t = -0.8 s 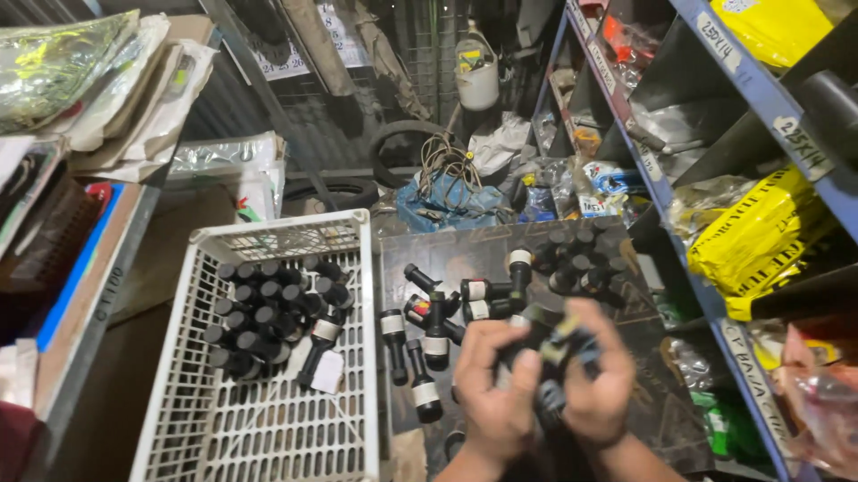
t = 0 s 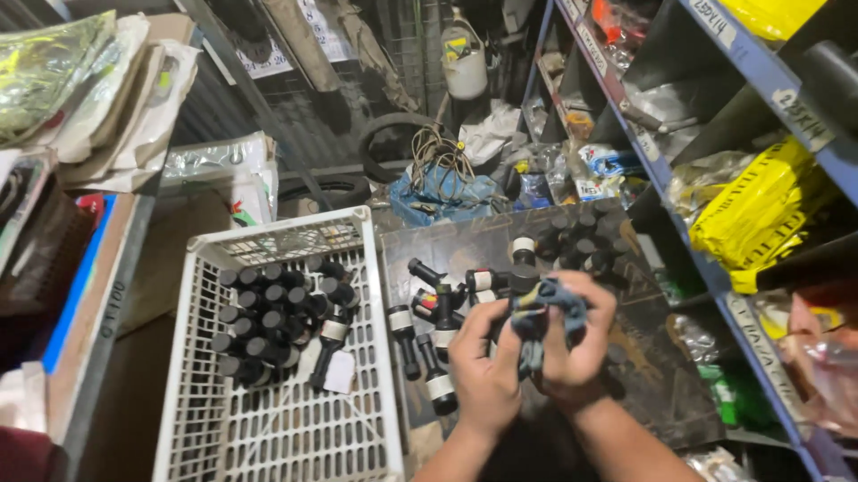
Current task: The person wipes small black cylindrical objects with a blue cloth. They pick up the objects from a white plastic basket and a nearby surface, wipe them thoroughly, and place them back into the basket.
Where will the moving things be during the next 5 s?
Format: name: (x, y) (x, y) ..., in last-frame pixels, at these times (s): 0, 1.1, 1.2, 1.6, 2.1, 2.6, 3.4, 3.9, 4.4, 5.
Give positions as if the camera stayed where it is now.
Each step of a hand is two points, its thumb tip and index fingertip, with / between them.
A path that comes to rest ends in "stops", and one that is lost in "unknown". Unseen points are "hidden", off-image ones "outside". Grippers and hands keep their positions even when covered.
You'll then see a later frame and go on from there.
blue cloth: (550, 319) (566, 362) (604, 336) (596, 333) (529, 350) (535, 356) (525, 358) (304, 337) (289, 347) (525, 319)
small black cylindrical bottle: (512, 321) (534, 341) (565, 323) (562, 297) (492, 315) (496, 303) (474, 299) (299, 337) (283, 353) (299, 348)
left hand: (517, 327)/(518, 308) (521, 319)/(524, 302) (566, 328)/(567, 319) (568, 326)/(560, 311) (490, 335)/(484, 322) (493, 318)/(492, 300) (486, 314)/(482, 288) (291, 360)/(278, 332) (296, 384)/(262, 353) (537, 353)/(506, 302)
right hand: (547, 312)/(568, 288) (556, 376)/(559, 348) (592, 331)/(603, 300) (592, 334)/(598, 296) (526, 352)/(538, 318) (524, 366)/(529, 336) (519, 366)/(509, 345) (283, 351)/(282, 325) (280, 356)/(281, 329) (523, 331)/(514, 306)

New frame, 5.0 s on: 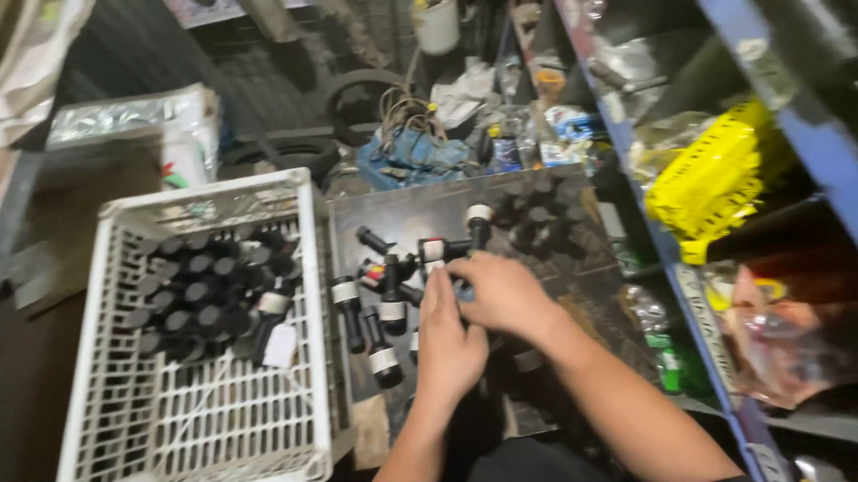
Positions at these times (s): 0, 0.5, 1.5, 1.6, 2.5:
blue cloth: (464, 291) (452, 278) (484, 279) (481, 307) (412, 270)
small black cylindrical bottle: hidden hidden (453, 285) (456, 296) (359, 265)
left hand: (471, 326)/(443, 272) (450, 312)/(435, 262) (441, 297)/(458, 252) (435, 291)/(453, 248) (371, 296)/(357, 262)
right hand: (460, 303)/(454, 276) (441, 286)/(448, 267) (477, 279)/(481, 257) (476, 320)/(479, 295) (395, 299)/(418, 257)

